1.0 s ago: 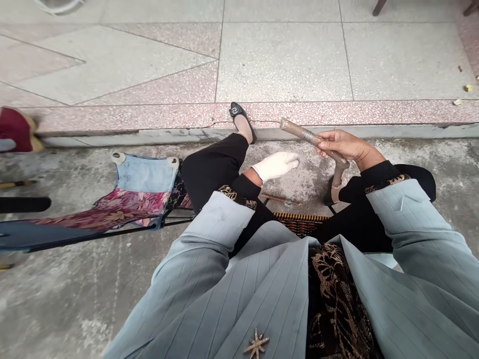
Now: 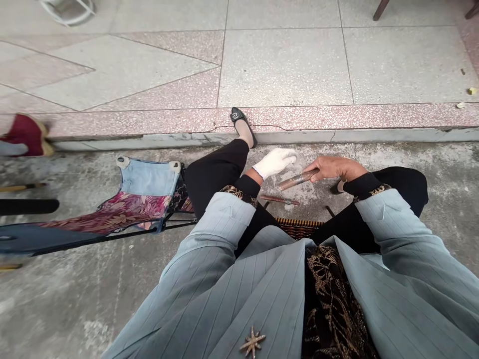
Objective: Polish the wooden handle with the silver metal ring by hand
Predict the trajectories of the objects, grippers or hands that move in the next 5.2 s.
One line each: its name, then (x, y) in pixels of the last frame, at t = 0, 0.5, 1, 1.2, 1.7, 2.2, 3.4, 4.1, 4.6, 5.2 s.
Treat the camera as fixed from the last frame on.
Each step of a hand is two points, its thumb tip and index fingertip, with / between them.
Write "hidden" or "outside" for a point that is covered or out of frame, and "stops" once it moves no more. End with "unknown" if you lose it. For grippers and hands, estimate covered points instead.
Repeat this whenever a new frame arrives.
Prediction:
wooden handle with silver metal ring: (306, 177) (310, 150) (307, 173) (306, 176) (317, 137) (310, 169) (311, 161) (321, 138) (311, 180) (317, 140)
left hand: (295, 159)/(296, 162) (303, 173)/(298, 180) (298, 167)/(296, 166) (294, 163)/(294, 163) (300, 166)/(301, 171) (298, 164)/(296, 163) (300, 168)/(300, 168) (302, 170)/(301, 174) (296, 166)/(297, 166) (302, 169)/(303, 175)
right hand: (313, 181)/(304, 179) (312, 156)/(311, 153) (313, 177)/(310, 175) (314, 182)/(305, 178) (317, 146)/(313, 143) (317, 172)/(313, 170) (315, 166)/(313, 161) (320, 143)/(319, 142) (316, 183)/(312, 181) (317, 145)/(314, 144)

